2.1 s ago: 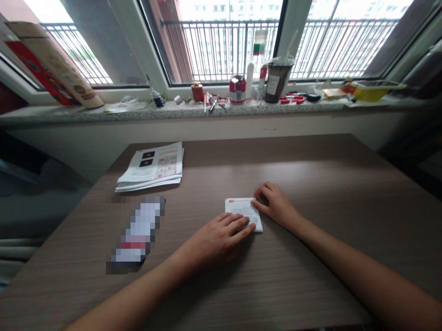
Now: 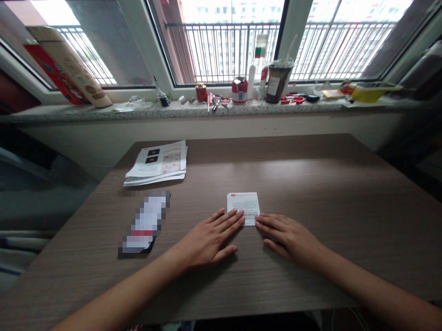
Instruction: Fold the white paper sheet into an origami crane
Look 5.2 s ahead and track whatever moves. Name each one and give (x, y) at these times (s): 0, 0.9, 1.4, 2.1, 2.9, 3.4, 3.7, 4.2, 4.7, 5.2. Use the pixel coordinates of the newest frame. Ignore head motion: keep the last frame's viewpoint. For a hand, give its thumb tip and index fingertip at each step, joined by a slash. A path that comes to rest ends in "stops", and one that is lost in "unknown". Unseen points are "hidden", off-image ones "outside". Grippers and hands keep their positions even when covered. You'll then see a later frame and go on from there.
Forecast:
white printed paper sheet: (243, 208) (238, 209) (237, 208) (233, 204) (245, 217) (241, 213) (233, 210) (235, 210) (236, 205) (236, 203)
left hand: (237, 251)/(247, 221) (239, 255)/(249, 229) (240, 253)/(250, 228) (234, 227)/(246, 215) (227, 216)/(233, 215) (222, 200)/(224, 199) (211, 192)/(215, 189) (222, 205)/(225, 195) (231, 222)/(238, 212) (233, 221)/(241, 210)
right hand: (267, 242)/(254, 226) (265, 231)/(253, 216) (264, 220)/(255, 206) (261, 233)/(247, 220) (262, 237)/(254, 215) (265, 223)/(259, 215) (261, 237)/(252, 228) (261, 239)/(250, 224) (265, 232)/(254, 215) (265, 230)/(255, 218)

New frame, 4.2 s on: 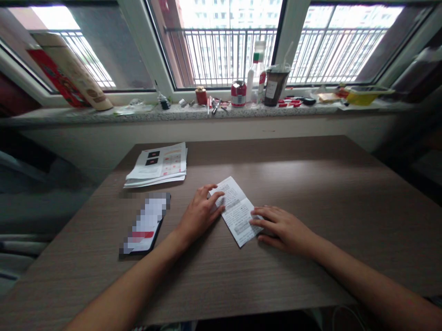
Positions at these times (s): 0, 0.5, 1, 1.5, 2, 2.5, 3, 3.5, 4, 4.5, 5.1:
white printed paper sheet: (235, 211) (236, 206) (236, 204) (237, 202) (237, 201) (237, 203) (236, 203) (234, 203) stops
left hand: (222, 206)/(225, 196) (231, 222)/(238, 213) (233, 221)/(241, 211) (234, 221)/(241, 212) (236, 219)/(241, 213) (235, 225)/(239, 221) (239, 235)/(247, 225) (240, 234)/(247, 225) (239, 234)/(246, 224) (239, 234)/(245, 224) (240, 233)/(247, 221)
right hand: (261, 239)/(250, 224) (265, 232)/(254, 216) (265, 230)/(255, 218) (264, 226)/(257, 221) (264, 224)/(261, 223) (270, 219)/(264, 220) (260, 199)/(260, 201) (253, 195)/(252, 196) (249, 194)/(250, 194) stops

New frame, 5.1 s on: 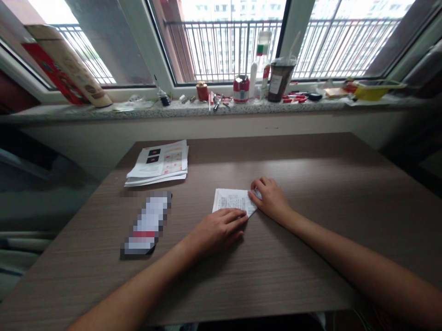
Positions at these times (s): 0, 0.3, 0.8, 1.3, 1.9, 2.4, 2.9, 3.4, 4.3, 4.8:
left hand: (242, 234)/(250, 221) (243, 235)/(250, 221) (242, 238)/(251, 223) (240, 230)/(250, 222) (241, 238)/(252, 225) (242, 239)/(252, 220) (243, 238)/(249, 215) (240, 239)/(249, 221) (242, 245)/(251, 223) (245, 244)/(251, 219)
right hand: (251, 192)/(252, 190) (250, 192)/(253, 190) (250, 192)/(252, 191) (251, 192)/(252, 191) (252, 193)/(253, 192) (252, 194)/(253, 192) (254, 202)/(248, 194) (257, 225)/(247, 218) (258, 218)/(252, 217) (252, 212)/(253, 213)

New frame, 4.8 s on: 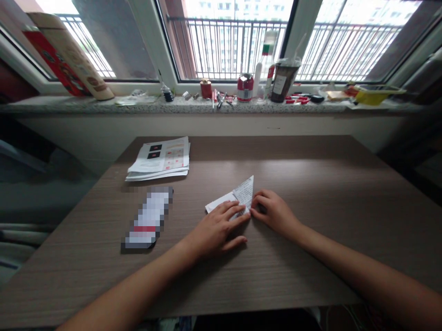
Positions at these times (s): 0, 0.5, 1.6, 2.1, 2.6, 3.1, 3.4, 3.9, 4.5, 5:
white printed paper sheet: (235, 199) (235, 198) (236, 198) (236, 201) (241, 206) (241, 206) (241, 205) (241, 204) (243, 212) (243, 211)
left hand: (245, 240)/(252, 217) (245, 241)/(251, 218) (244, 238)/(251, 219) (241, 229)/(247, 208) (243, 237)/(252, 220) (244, 238)/(254, 219) (243, 237)/(255, 218) (242, 235)/(254, 217) (237, 219)/(246, 205) (237, 219)/(242, 196)
right hand: (252, 210)/(254, 211) (254, 188)/(256, 190) (260, 193)/(251, 185) (264, 196)/(259, 194) (277, 213)/(267, 210) (277, 215)/(267, 211) (279, 214)/(268, 206) (280, 214)/(272, 211) (273, 212)/(268, 205) (272, 211)/(267, 194)

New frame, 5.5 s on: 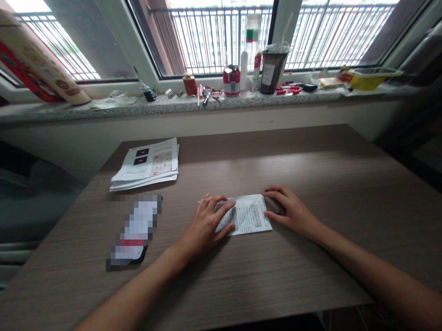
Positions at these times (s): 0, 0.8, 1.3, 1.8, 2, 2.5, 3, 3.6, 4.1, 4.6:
white printed paper sheet: (238, 214) (237, 215) (238, 213) (238, 213) (238, 216) (240, 218) (243, 214) (245, 210) (242, 207) (232, 204)
left hand: (231, 223)/(236, 204) (233, 224)/(235, 211) (237, 234)/(245, 219) (218, 209)/(217, 190) (212, 205)/(212, 200) (214, 202)/(213, 199) (214, 202)/(214, 204) (239, 241)/(250, 225) (238, 241)/(247, 223) (237, 240)/(245, 224)
right hand: (268, 212)/(262, 197) (266, 214)/(259, 197) (268, 212)/(259, 201) (261, 209)/(259, 196) (263, 209)/(262, 196) (265, 203)/(269, 205) (267, 199)/(269, 200) (264, 199)/(265, 200) (277, 208)/(267, 202) (263, 196)/(263, 198)

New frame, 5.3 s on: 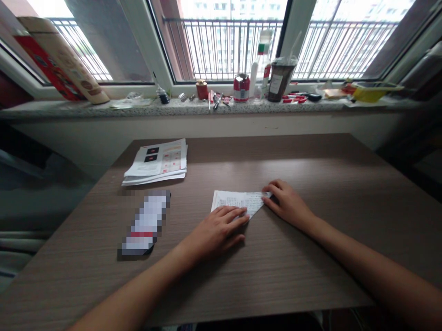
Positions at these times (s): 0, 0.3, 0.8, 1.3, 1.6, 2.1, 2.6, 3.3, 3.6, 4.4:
white printed paper sheet: (238, 202) (238, 203) (237, 203) (237, 203) (237, 203) (238, 202) (234, 199) (233, 196) (244, 197) (245, 196)
left hand: (244, 239)/(252, 220) (244, 240)/(251, 220) (244, 240)/(253, 221) (244, 240)/(253, 222) (243, 241)/(253, 222) (242, 240)/(252, 222) (241, 234)/(246, 220) (231, 215)/(238, 211) (230, 213)/(236, 211) (228, 203)/(230, 196)
right hand: (265, 198)/(263, 194) (269, 209)/(264, 194) (267, 207)/(262, 192) (263, 215)/(255, 197) (262, 222)/(250, 205) (267, 208)/(262, 187) (268, 216)/(257, 201) (265, 223)/(254, 210) (265, 214)/(256, 200) (270, 196)/(265, 192)

